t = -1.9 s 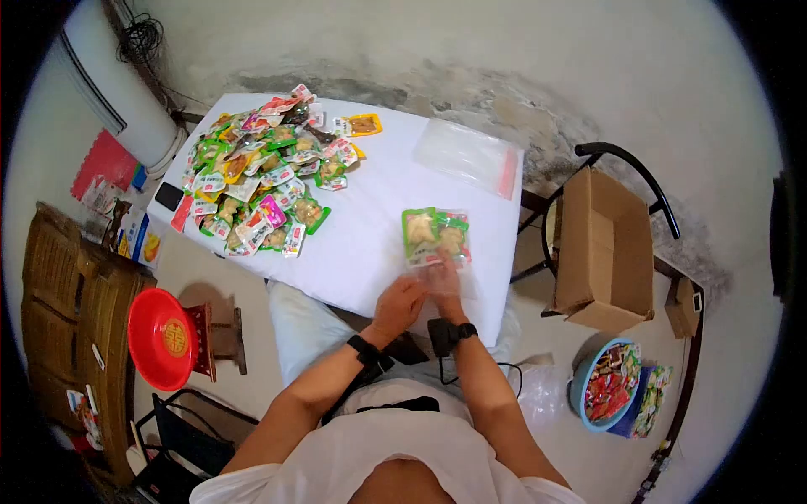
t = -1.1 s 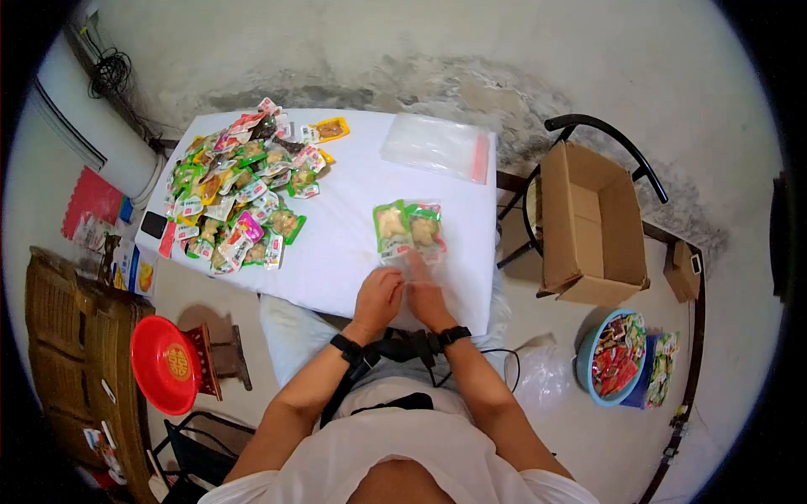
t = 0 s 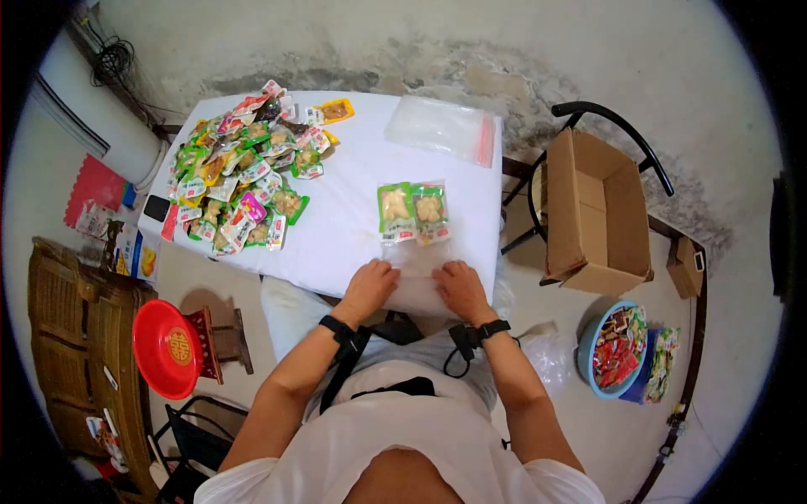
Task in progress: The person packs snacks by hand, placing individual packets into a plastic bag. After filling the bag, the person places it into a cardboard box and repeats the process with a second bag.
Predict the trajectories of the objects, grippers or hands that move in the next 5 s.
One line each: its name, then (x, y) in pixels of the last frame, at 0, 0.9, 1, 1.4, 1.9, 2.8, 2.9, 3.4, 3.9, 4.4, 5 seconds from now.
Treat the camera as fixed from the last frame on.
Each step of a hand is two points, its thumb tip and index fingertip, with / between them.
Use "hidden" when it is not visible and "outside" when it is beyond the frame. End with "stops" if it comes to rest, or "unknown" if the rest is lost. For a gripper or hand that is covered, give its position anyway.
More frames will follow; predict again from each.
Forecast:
clear zip bag of green snack packets: (414, 224) (413, 222) (414, 221) (411, 217) (408, 222) (406, 240) (407, 239) (404, 238) (404, 232) (470, 220) (643, 162)
left hand: (394, 285)/(397, 271) (389, 269)/(390, 267) (384, 267)/(385, 265) (390, 250)/(391, 246) (393, 257)/(393, 253) (377, 274)/(376, 271) (383, 272)/(382, 268) (387, 268)/(384, 266) (388, 257)/(387, 255) (399, 255)/(400, 248) (405, 270)/(407, 260)
right hand: (441, 285)/(438, 271) (445, 270)/(444, 267) (447, 266)/(443, 261) (423, 259)/(424, 247) (432, 254)/(432, 252) (443, 277)/(448, 273) (429, 277)/(433, 272) (416, 269)/(419, 267) (425, 260)/(422, 255) (483, 189)/(477, 189) (661, 143)/(652, 149)

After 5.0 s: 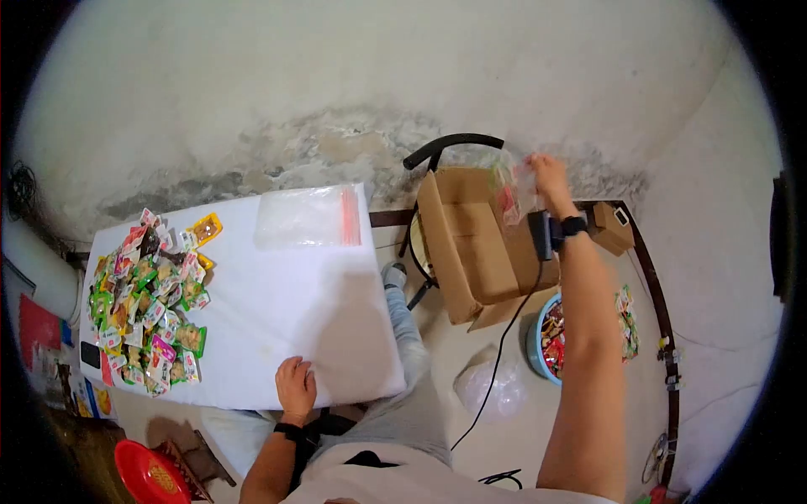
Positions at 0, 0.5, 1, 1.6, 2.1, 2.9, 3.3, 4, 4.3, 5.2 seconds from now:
clear zip bag of green snack packets: (512, 186) (493, 204) (453, 217) (457, 217) (460, 224) (469, 219) stops
right hand: (531, 153)/(524, 162) (510, 180)/(508, 183) (443, 212)/(438, 214) (435, 221)/(431, 219) (461, 235)/(465, 222) (474, 206)/(475, 203) (349, 275)/(346, 269) (336, 240)/(337, 238) (336, 245)/(337, 242) (332, 231)/(333, 229)

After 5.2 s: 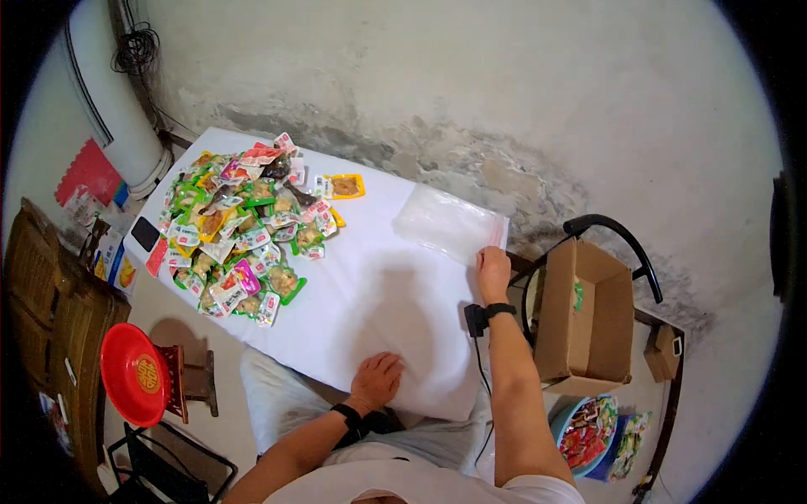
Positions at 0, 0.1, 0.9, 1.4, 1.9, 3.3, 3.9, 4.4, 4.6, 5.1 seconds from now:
clear zip bag: (449, 224) (446, 227) (422, 308) (421, 308) (375, 312) (350, 317) (349, 312) (384, 307) (401, 310) (429, 308)
clear zip bag: hidden (448, 225) (425, 305) (425, 305) (430, 297) (445, 226) (448, 232) stops
left hand: (397, 375)/(401, 364) (398, 374)/(401, 365) (389, 349)/(381, 333) (381, 340)/(364, 320) (334, 346)/(335, 343) (339, 354)/(340, 349) (339, 356)/(340, 350) (362, 336)/(365, 328) (359, 329)/(357, 310) (305, 301)/(296, 273)
right hand: (481, 253)/(482, 252) (480, 255)/(483, 253) (429, 361)/(429, 351) (436, 349)/(438, 346) (442, 341)/(458, 331) (441, 238)/(452, 219) (431, 274)/(439, 251) (395, 340)/(387, 331) (411, 342)/(407, 329) (411, 349)/(408, 339)

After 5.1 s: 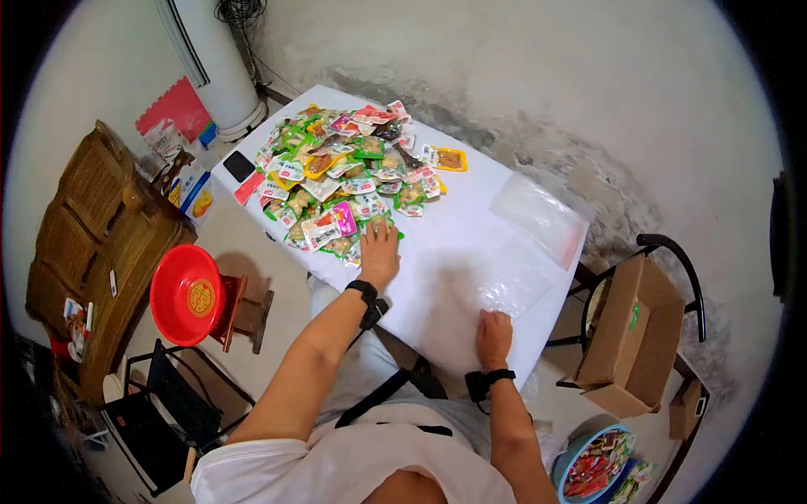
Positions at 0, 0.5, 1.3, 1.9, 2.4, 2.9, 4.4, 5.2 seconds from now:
clear zip bag: (507, 285) (508, 286) (492, 301) (504, 291) (492, 287) (498, 298) (501, 297) (492, 293)
green snack packet: (380, 227) (428, 280) (434, 318) (456, 318) (476, 309) (483, 317) (516, 287) (515, 289)
left hand: (395, 252)/(393, 224) (412, 276)/(425, 259) (417, 312)/(420, 313) (445, 308)/(445, 312) (458, 313)/(462, 310) (451, 331)/(466, 304) (448, 341)/(465, 330) (441, 337)/(453, 326)
right hand: (483, 319)/(483, 309) (483, 319)/(485, 312) (488, 316)/(491, 315) (492, 321)/(494, 315) (478, 328)/(478, 324) (460, 345)/(463, 338) (500, 303)/(498, 303) (481, 331)/(482, 318)

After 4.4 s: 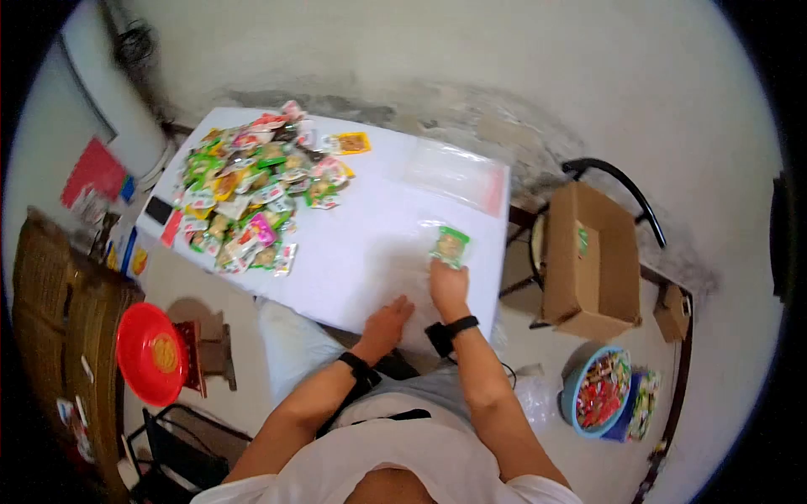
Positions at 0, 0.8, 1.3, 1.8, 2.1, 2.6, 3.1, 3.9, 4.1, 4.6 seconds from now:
pink and white snack packet: (252, 236) (252, 236) (252, 237) (254, 233) (236, 226) (280, 247) (354, 288) (348, 281) (361, 300) (403, 318)
left hand: (397, 319)/(410, 304) (388, 317)/(396, 303) (266, 260)/(250, 238) (248, 255)/(242, 234) (232, 245)/(230, 238) (278, 263)/(282, 260) (340, 311)/(331, 295) (327, 292)/(325, 282) (341, 297)/(348, 297) (382, 308)/(388, 310)
right hand: (436, 267)/(435, 267) (426, 300)/(424, 287) (426, 301)/(424, 288) (428, 301)/(424, 288) (429, 301)/(425, 288) (427, 302)/(425, 289) (428, 301)/(427, 289) (428, 297)/(430, 294) (431, 293)/(432, 292) (435, 291)/(437, 289)

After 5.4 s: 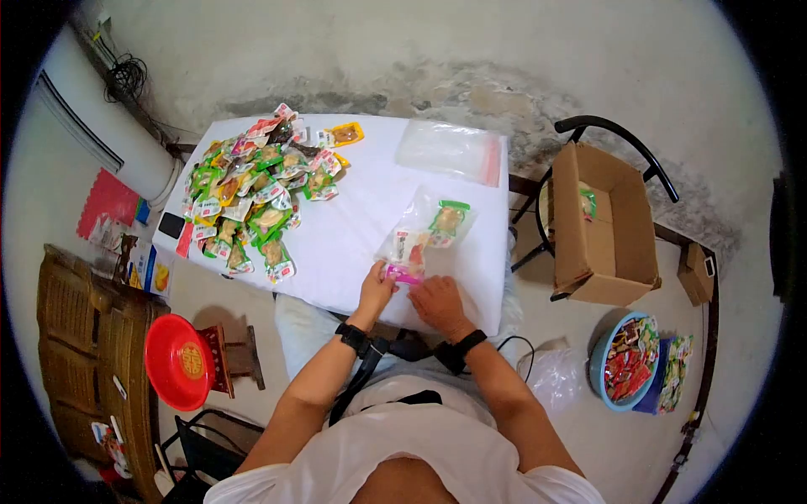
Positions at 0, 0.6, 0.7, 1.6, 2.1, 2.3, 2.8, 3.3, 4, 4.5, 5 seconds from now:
pink and white snack packet: (407, 256) (408, 251) (408, 248) (412, 223) stops
dark drumstick snack packet: (308, 151) (308, 151) (308, 151) (308, 151) (308, 151) (308, 151) (308, 151) (308, 151) (308, 151) (310, 146) (355, 181)
left hand: (392, 272)/(390, 263) (379, 259)/(378, 251) (379, 261)/(379, 254) (383, 267)/(382, 260) (383, 269)/(383, 263) (385, 270)/(383, 264) (376, 262)/(377, 257) (340, 198)/(333, 180) (357, 253)/(351, 234) stops
right hand: (416, 292)/(414, 284) (402, 281)/(400, 277) (401, 279)/(399, 276) (394, 268)/(401, 258) (399, 268)/(395, 267) (403, 260)/(396, 254) (396, 283)/(395, 270) (406, 301)/(405, 281) (322, 154)/(326, 137) (316, 154)/(321, 144) (375, 178)/(371, 175)

